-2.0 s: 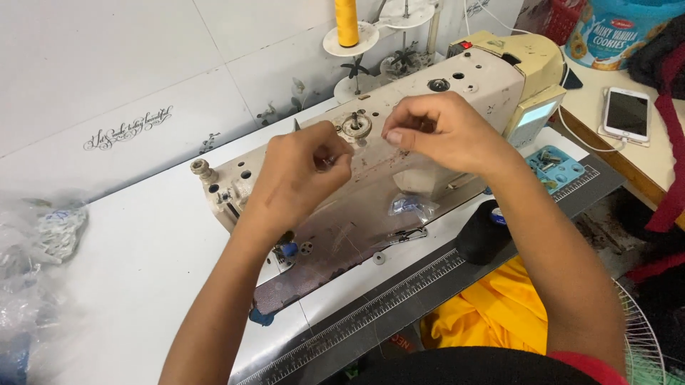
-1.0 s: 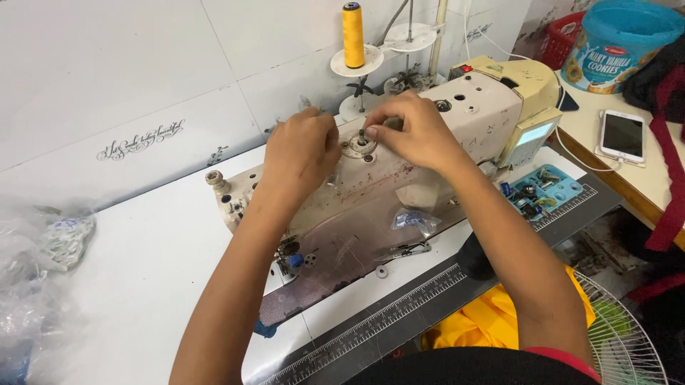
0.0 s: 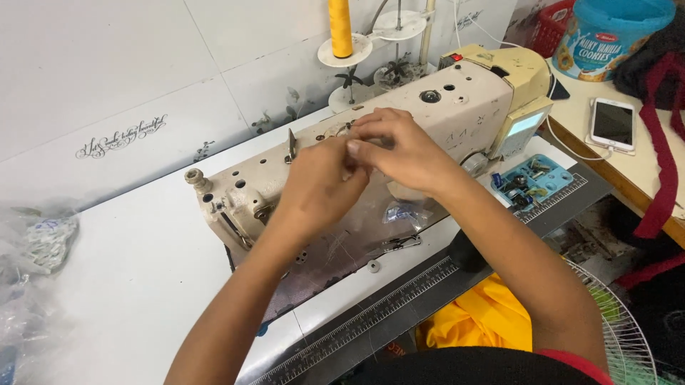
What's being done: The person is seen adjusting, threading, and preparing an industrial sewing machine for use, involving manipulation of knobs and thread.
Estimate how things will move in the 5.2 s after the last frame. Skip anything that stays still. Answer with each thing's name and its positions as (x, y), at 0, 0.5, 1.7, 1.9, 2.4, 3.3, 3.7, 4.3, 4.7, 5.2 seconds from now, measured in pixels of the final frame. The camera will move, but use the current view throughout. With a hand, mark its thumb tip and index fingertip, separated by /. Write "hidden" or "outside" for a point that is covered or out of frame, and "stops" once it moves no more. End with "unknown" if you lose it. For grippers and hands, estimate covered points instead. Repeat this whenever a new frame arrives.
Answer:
clear plastic strip: (349, 153) (344, 145) (361, 139) (362, 141) (373, 160) (357, 127) (366, 116) (378, 100) (368, 98) hidden
left hand: (363, 166)/(359, 160) (338, 156)/(347, 138) (357, 130)/(360, 119) (354, 121)/(365, 121) (345, 122)/(352, 125) (350, 123)/(353, 131) (348, 120)/(346, 137) (346, 135)/(360, 130) (349, 124)/(354, 108) (343, 126)/(344, 130)
right hand: (353, 149)/(348, 139) (364, 139)/(357, 135) (372, 162)/(359, 151) (382, 170)/(368, 153) (388, 173)/(375, 157) (415, 123)/(402, 85) (395, 134)/(384, 126) (391, 102)/(398, 105) (381, 101)/(381, 104) (350, 100)/(345, 102)

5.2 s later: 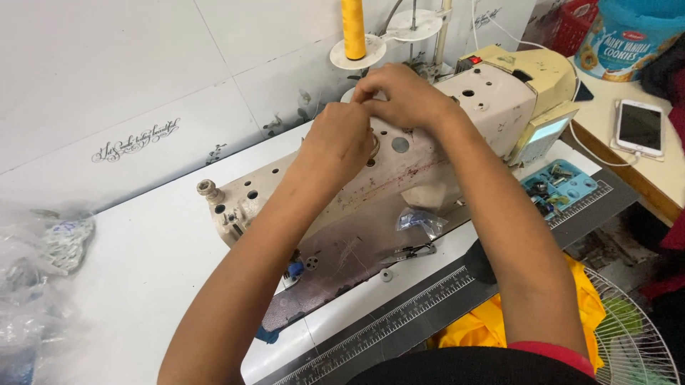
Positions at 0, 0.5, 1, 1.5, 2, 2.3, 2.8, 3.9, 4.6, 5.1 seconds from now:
clear plastic strip: hidden hidden hidden (381, 172) (394, 117) (380, 91) (363, 96) (366, 138) (361, 149) (362, 142)
left hand: (356, 136)/(356, 140) (364, 134)/(357, 124) (358, 138)/(358, 132) (363, 128)/(360, 136) (354, 136)/(364, 143) (354, 136)/(371, 123) (354, 131)/(361, 133) (354, 187)/(374, 147) (316, 222)/(346, 196) (345, 208)/(354, 188)
right hand: (362, 108)/(357, 110) (369, 107)/(355, 93) (407, 130)/(393, 126) (390, 182)/(395, 185) (412, 107)/(434, 117) (380, 106)/(387, 102) (363, 103)/(365, 89) (376, 138)/(369, 137) (367, 140)/(369, 139) (366, 139)/(369, 137)

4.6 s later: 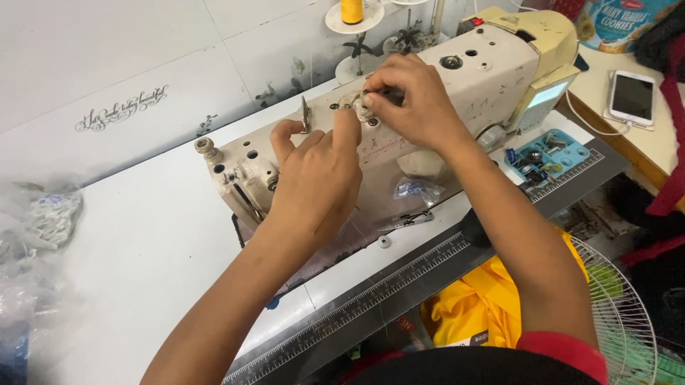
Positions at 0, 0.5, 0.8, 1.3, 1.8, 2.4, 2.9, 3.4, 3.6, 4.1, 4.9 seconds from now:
clear plastic strip: (361, 104) (361, 100) (359, 103) (366, 99) (409, 139) (400, 114) (383, 82) (367, 53) (380, 73) (383, 78) (388, 87)
left hand: (315, 177)/(346, 150) (346, 162)/(356, 139) (337, 153)/(343, 114) (356, 163)/(388, 131) (286, 117)/(325, 70) (360, 101)/(374, 85) (342, 92)/(379, 72) (348, 85)/(360, 83) (344, 96)/(353, 104) (386, 103)/(382, 109) (365, 90)/(367, 95)
right hand: (366, 97)/(368, 97) (365, 96)/(368, 95) (365, 101)/(369, 101) (374, 146)/(358, 87) (389, 112)/(381, 103) (421, 122)/(416, 114) (377, 69)/(379, 68) (370, 57)/(370, 34) (376, 78)/(373, 69) (387, 113)/(381, 106) (409, 93)/(406, 83)

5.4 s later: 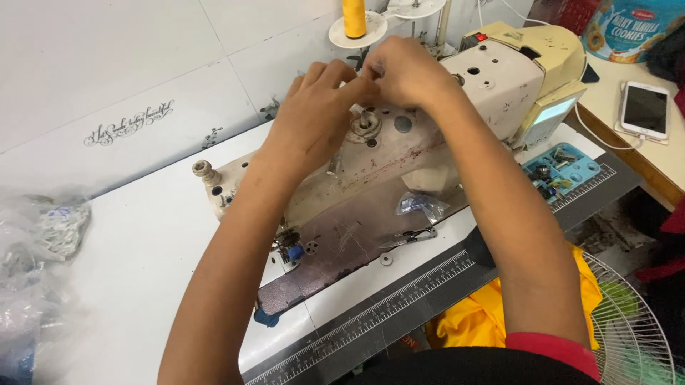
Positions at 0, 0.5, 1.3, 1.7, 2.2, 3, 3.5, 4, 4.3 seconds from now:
clear plastic strip: (360, 109) (365, 114) (357, 126) (360, 132) (359, 119) (364, 119) (368, 118) (366, 117) (373, 110)
left hand: (344, 114)/(371, 71) (353, 113)/(349, 113) (351, 156)/(342, 157) (317, 254)/(298, 253) (357, 137)/(338, 135) (355, 124)/(364, 128) (346, 119)/(361, 117) (347, 120)/(347, 88) (369, 115)/(351, 87)
right hand: (373, 90)/(370, 96) (383, 103)/(377, 93) (360, 119)/(361, 116) (365, 123)/(362, 122) (387, 123)/(359, 113) (380, 132)/(360, 117) (368, 113)/(363, 107) (369, 111)/(371, 109) (368, 110)/(381, 100)

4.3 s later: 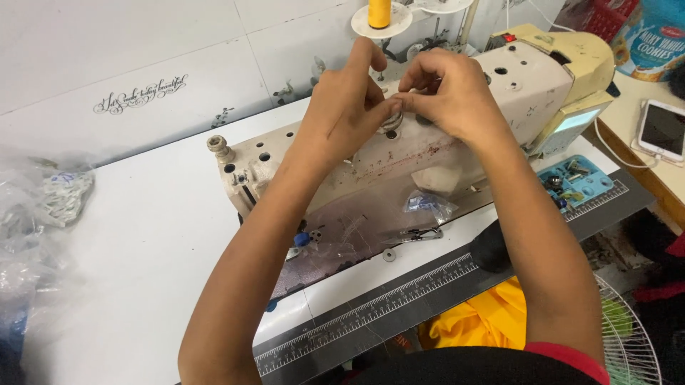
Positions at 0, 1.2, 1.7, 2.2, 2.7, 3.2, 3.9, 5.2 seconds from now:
small metal bobbin: (390, 255) (390, 255) (390, 255) (390, 255) (390, 255) (393, 252) (399, 110) (382, 105)
left hand: (395, 105)/(380, 74) (388, 97)/(367, 109) (378, 93)/(379, 97) (371, 97)/(372, 108) (390, 109)/(379, 110) (368, 112)/(380, 111) (372, 120)/(380, 122) (283, 243)/(288, 208)
right hand: (392, 100)/(407, 92) (401, 121)/(390, 107) (400, 120)/(389, 109) (400, 119)/(390, 106) (400, 114)/(395, 104) (396, 241)/(391, 231) (412, 123)/(401, 108) (383, 97)/(373, 85)

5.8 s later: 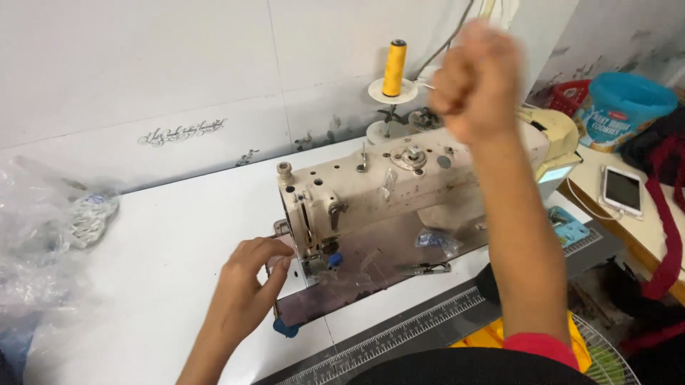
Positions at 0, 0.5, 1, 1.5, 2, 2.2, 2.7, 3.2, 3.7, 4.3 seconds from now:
thin white thread: hidden (485, 89) (427, 177) (384, 244) (349, 296) (361, 315) (402, 211) (391, 220) (389, 212) (394, 228)
left hand: (286, 259)/(292, 252) (310, 264)/(293, 242) (300, 265)/(297, 270) (354, 335)/(330, 338) (349, 312)/(348, 285) (355, 318)/(345, 315) (388, 311)/(379, 296) (382, 300)/(373, 278) (381, 295)/(375, 259) (385, 299)/(380, 270)
right hand: (470, 29)/(479, 71) (452, 82)/(451, 121) (358, 297)/(388, 302) (334, 279)/(325, 287) (353, 307)/(352, 316) (394, 319)/(389, 336) (417, 132)/(425, 136) (446, 148)/(448, 158) (438, 137)/(444, 151) (411, 137)/(423, 147)

